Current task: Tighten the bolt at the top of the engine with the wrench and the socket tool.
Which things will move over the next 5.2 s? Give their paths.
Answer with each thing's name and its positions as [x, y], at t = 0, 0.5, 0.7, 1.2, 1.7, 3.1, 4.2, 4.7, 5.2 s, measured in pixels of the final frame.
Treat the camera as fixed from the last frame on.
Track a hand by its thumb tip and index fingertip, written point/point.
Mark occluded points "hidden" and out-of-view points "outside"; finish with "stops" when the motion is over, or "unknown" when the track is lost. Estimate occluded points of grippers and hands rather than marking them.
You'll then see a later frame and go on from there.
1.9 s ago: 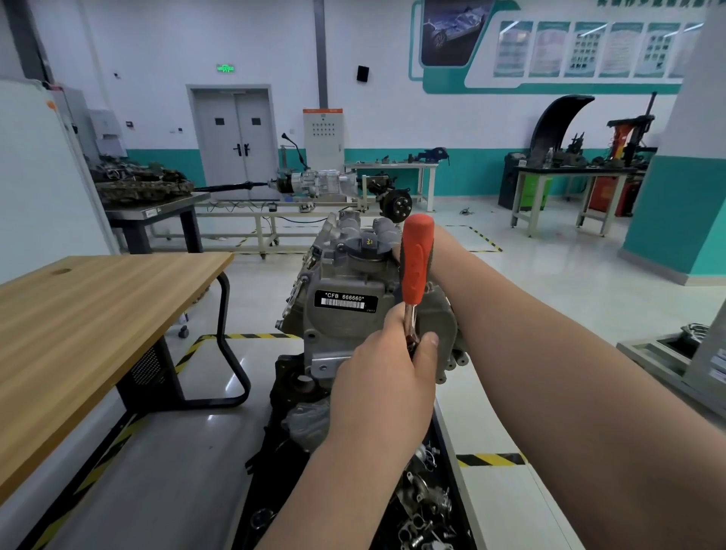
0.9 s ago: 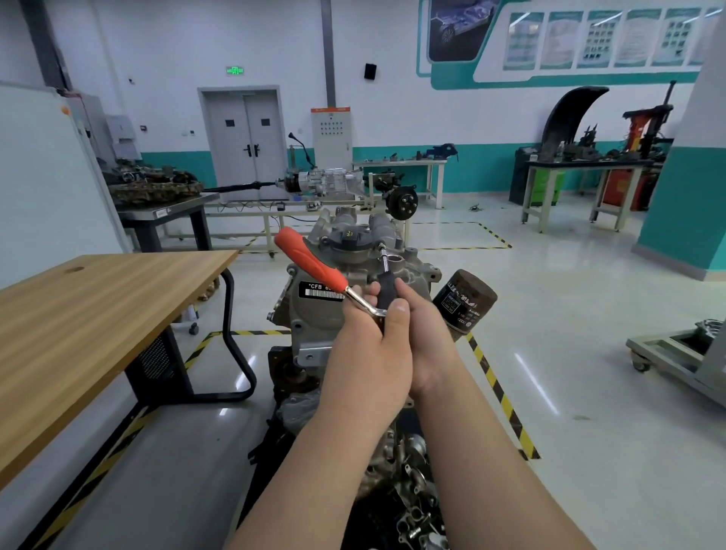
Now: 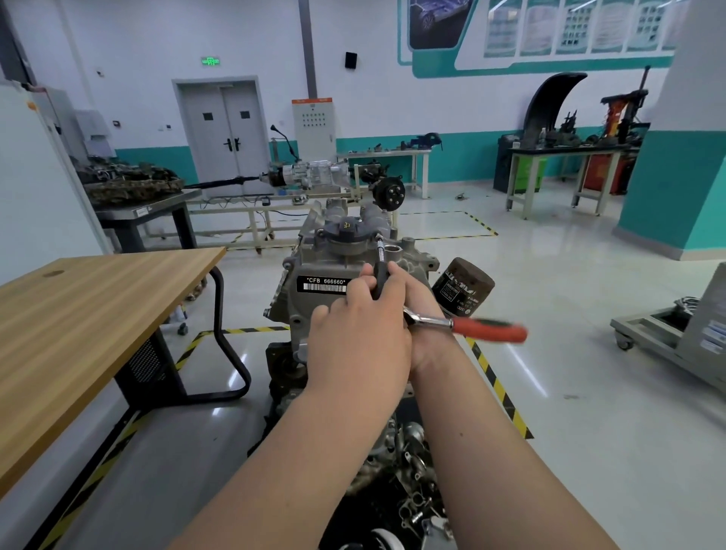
red-handled ratchet wrench: [463, 327] [449, 260] [409, 248] [319, 276] [462, 297] [435, 249] [446, 323] [377, 247] [469, 287]
black-handled socket driver: [381, 272] [381, 273] [383, 278] [382, 276] [380, 272] [399, 293] [369, 277] [370, 283] [381, 277]
left hand: [389, 307]/[391, 257] [416, 293]/[364, 247] [411, 290]/[372, 254] [385, 289]/[388, 286] [403, 310]/[386, 255] [394, 290]/[402, 278] [375, 266]/[358, 255] unknown
right hand: [381, 262]/[362, 274] [380, 261]/[376, 285] [383, 268]/[378, 288] [383, 262]/[362, 281] [378, 278]/[361, 286] [391, 289]/[410, 287] [382, 295]/[358, 310] [381, 291]/[409, 256] [391, 296]/[386, 309]

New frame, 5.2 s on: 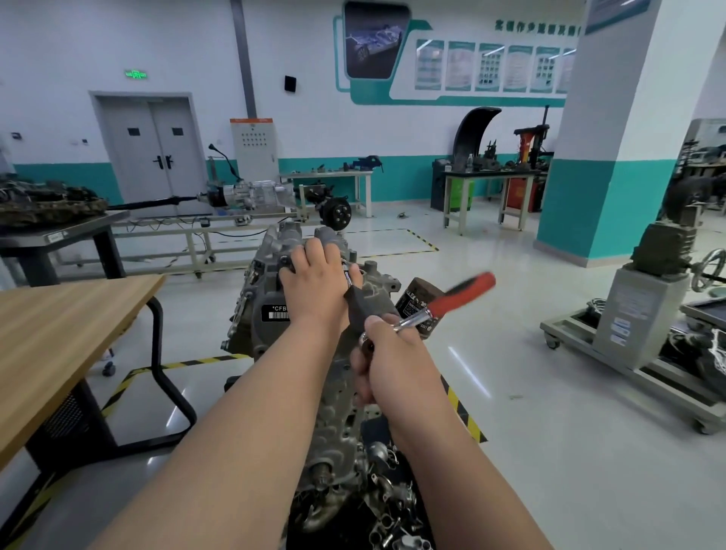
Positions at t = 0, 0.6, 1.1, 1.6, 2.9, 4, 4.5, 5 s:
red-handled ratchet wrench: [438, 307] [378, 350] [420, 293] [365, 288] [391, 272] [386, 345] [435, 341] [354, 272]
left hand: [342, 266]/[322, 256] [356, 264]/[324, 258] [346, 267]/[323, 255] [336, 269]/[318, 256] [348, 264]/[323, 253] [362, 268]/[325, 256] [344, 267]/[324, 254] [344, 273]/[320, 241]
right hand: [366, 320]/[362, 334] [377, 328]/[353, 337] [356, 323]/[361, 334] [355, 335]/[378, 293] [359, 317]/[372, 321] [387, 322]/[363, 329] [368, 313]/[349, 336] [348, 319]/[381, 263]

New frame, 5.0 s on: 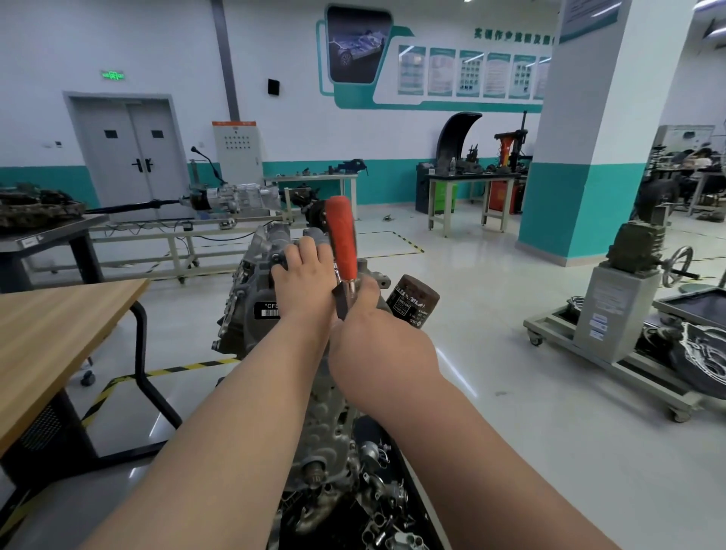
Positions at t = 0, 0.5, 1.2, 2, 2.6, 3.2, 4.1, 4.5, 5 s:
red-handled ratchet wrench: [347, 266] [429, 350] [432, 316] [367, 253] [427, 333] [432, 345] [382, 259] [438, 315] [385, 337]
black-handled socket driver: [340, 299] [356, 305] [354, 298] [360, 293] [353, 303] [359, 302] [352, 287] [360, 300] [358, 297]
left hand: [336, 270]/[311, 239] [330, 287]/[317, 262] [358, 286]/[381, 297] [369, 283]/[384, 295] [346, 295]/[378, 301] [357, 294]/[384, 307] [358, 282]/[393, 298] [350, 298]/[394, 300] [361, 295]/[387, 307]
right hand: [342, 312]/[373, 257] [378, 321]/[360, 334] [370, 301]/[346, 347] [352, 308]/[365, 286] [372, 314]/[341, 317] [378, 313]/[354, 305] [363, 305]/[374, 289] [377, 313]/[357, 320] [381, 319]/[382, 303]

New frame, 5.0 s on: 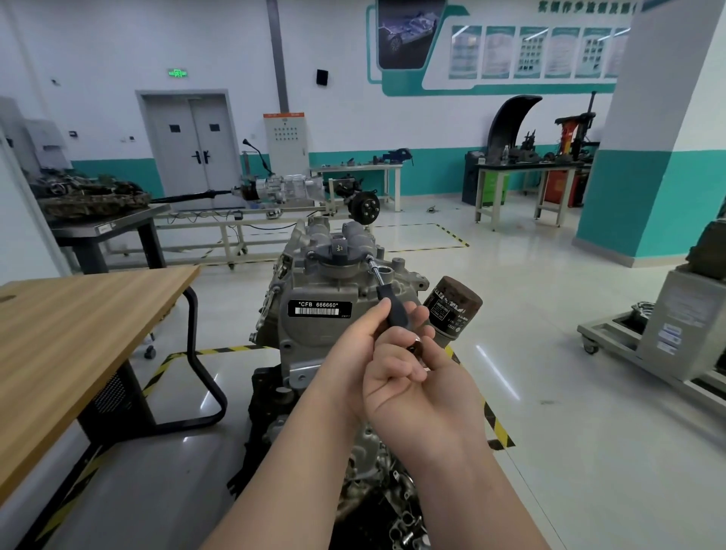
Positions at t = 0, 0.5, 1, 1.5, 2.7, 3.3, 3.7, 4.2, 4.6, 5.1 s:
red-handled ratchet wrench: [417, 350] [464, 354] [428, 274] [456, 303] [472, 335] [385, 273] [463, 299] [405, 352] [410, 356] [469, 292]
black-handled socket driver: [391, 304] [390, 306] [387, 304] [379, 305] [388, 309] [379, 312] [381, 303] [387, 309] stops
left hand: [395, 301]/[422, 316] [391, 293]/[418, 317] [393, 298]/[425, 316] [371, 302]/[410, 310] [387, 299]/[415, 306] [384, 290]/[409, 317] [374, 296]/[414, 307] [383, 298]/[413, 319] stops
right hand: [415, 329]/[415, 315] [409, 321]/[380, 323] [393, 320]/[409, 304] [383, 321]/[390, 309] [404, 322]/[376, 330] [381, 329]/[395, 302] [390, 311]/[386, 312] [406, 328]/[400, 310] [406, 327]/[381, 325] [398, 320]/[405, 323]

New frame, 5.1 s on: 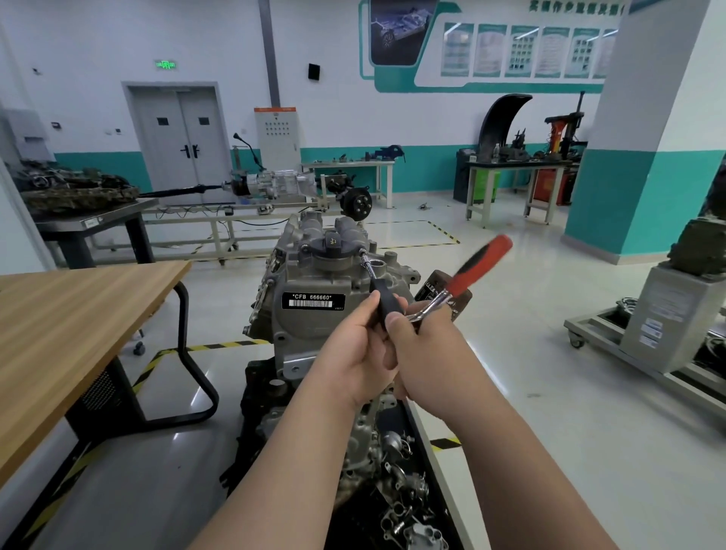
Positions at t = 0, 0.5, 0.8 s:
red-handled ratchet wrench: [458, 284] [394, 265] [463, 309]
right hand: [390, 310]/[397, 314] [374, 309]/[389, 296] [395, 313]/[381, 318]

